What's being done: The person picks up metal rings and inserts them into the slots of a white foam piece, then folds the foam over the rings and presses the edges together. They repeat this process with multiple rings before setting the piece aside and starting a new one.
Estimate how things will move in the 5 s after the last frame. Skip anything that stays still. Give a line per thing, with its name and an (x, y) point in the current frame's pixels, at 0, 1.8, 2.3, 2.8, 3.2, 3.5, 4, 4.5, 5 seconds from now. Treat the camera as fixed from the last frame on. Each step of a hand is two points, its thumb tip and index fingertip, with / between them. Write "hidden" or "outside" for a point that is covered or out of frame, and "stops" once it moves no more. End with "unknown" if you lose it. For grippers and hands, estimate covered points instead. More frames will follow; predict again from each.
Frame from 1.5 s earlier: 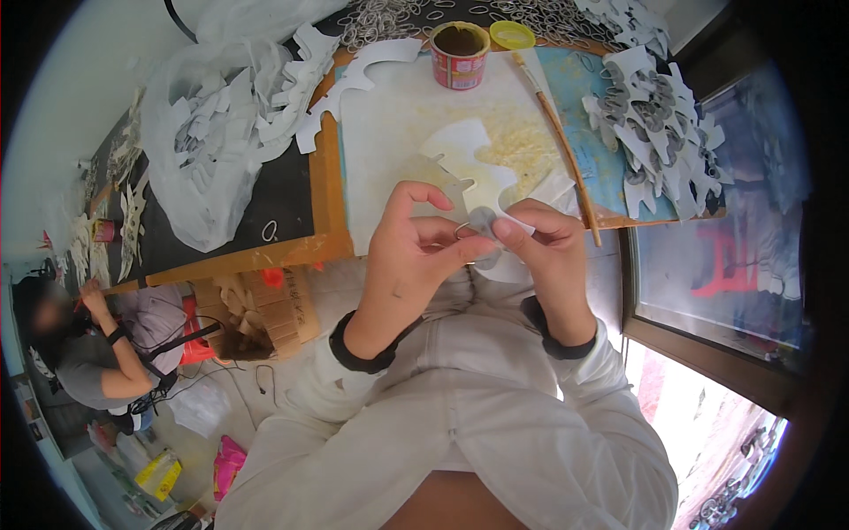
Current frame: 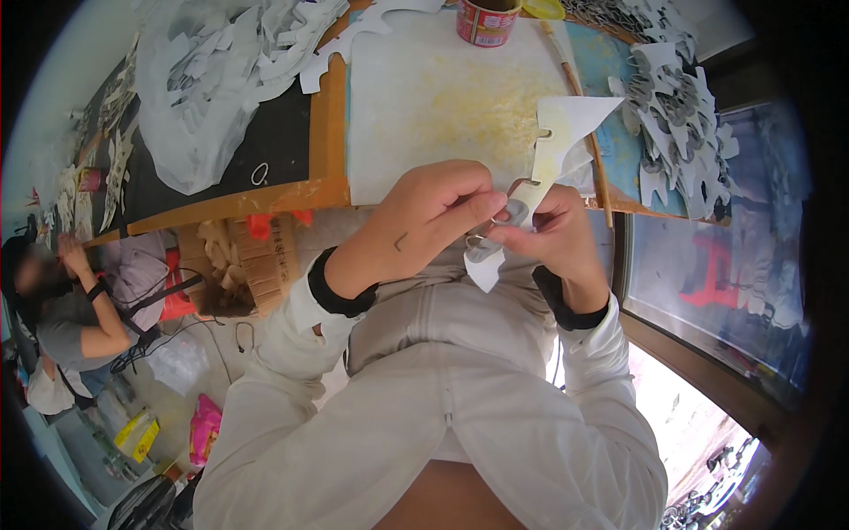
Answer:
white foam piece with grey tabs and attached rings: (541, 179) (539, 177) (521, 179) (525, 182) (528, 178) (532, 181) (525, 178) (521, 187) (514, 181)
left hand: (492, 201)/(470, 213) (481, 223)/(481, 204) (469, 213)/(458, 191) (465, 206)/(454, 203) (473, 216)/(453, 202) (480, 224)/(436, 167) (473, 222)/(457, 192) (473, 217)/(465, 206) (465, 210)/(461, 202)
right hand: (489, 238)/(487, 212) (530, 188)/(508, 195) (475, 215)/(480, 188) (482, 217)/(481, 193) (480, 207)/(477, 188) (487, 201)/(484, 186) (492, 198)/(500, 206) (487, 206)/(513, 237) (479, 205)/(496, 214)

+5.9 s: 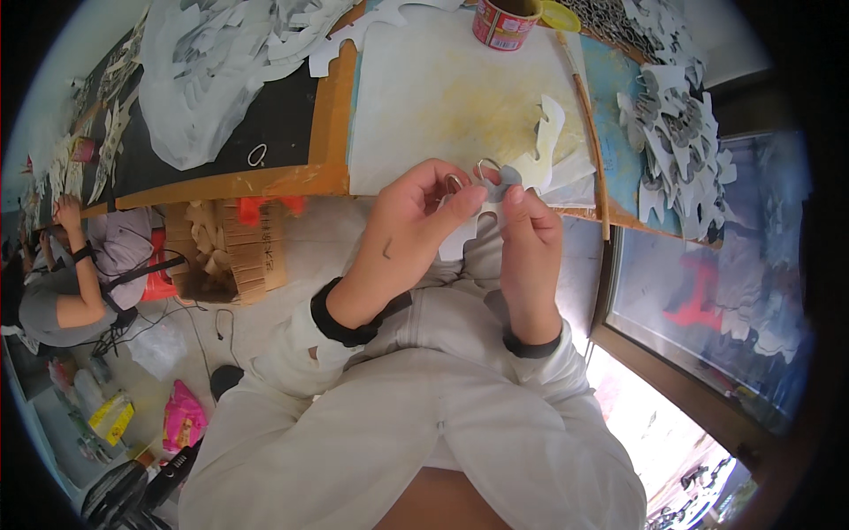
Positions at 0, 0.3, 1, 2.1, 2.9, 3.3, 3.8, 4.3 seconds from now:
white foam piece with grey tabs and attached rings: (523, 178) (522, 176) (522, 195) (459, 116) (394, 130) (407, 85) (460, 115) (469, 128)
oval metal ring: hidden hidden hidden hidden hidden outside (473, 99) (482, 111)
left hand: (479, 194)/(468, 196) (479, 197)/(469, 193) (452, 179)/(477, 192) (445, 144)/(431, 122) (375, 129)/(381, 121) (374, 93)/(365, 89) (443, 102)/(428, 107) (453, 109)/(440, 112)
right hand: (503, 181)/(481, 203) (524, 182)/(485, 192) (529, 181)/(496, 172) (507, 229)/(501, 207) (565, 1)/outside outside (495, 87)/(480, 71) (494, 99)/(484, 89)

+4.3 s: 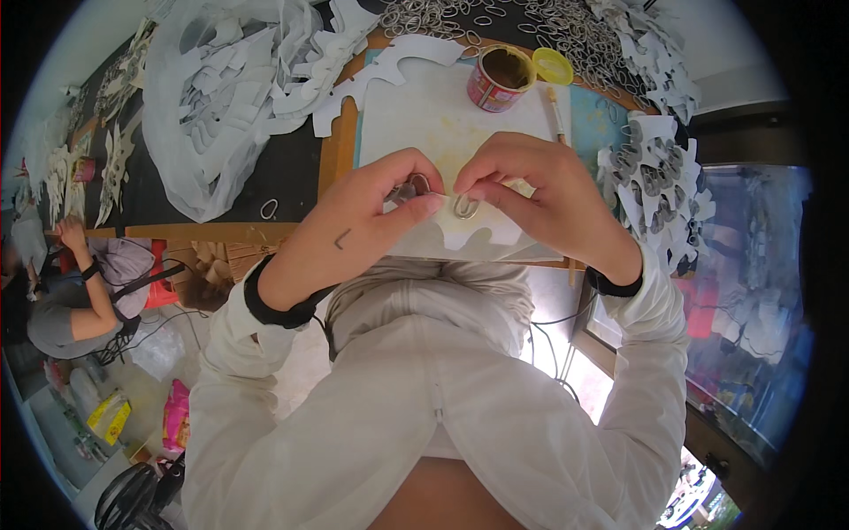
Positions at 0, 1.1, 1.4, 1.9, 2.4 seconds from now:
white foam piece with grey tabs and attached rings: (454, 220) (442, 196) (440, 185) (444, 191) (441, 228)
left hand: (441, 204)/(431, 200) (417, 218)/(430, 214) (419, 203)/(434, 194) (435, 212)/(438, 183) (450, 235)/(450, 219)
right hand: (477, 192)/(469, 186) (467, 195)/(466, 181) (466, 186)/(465, 175) (472, 202)/(468, 190) (481, 234)/(474, 215)

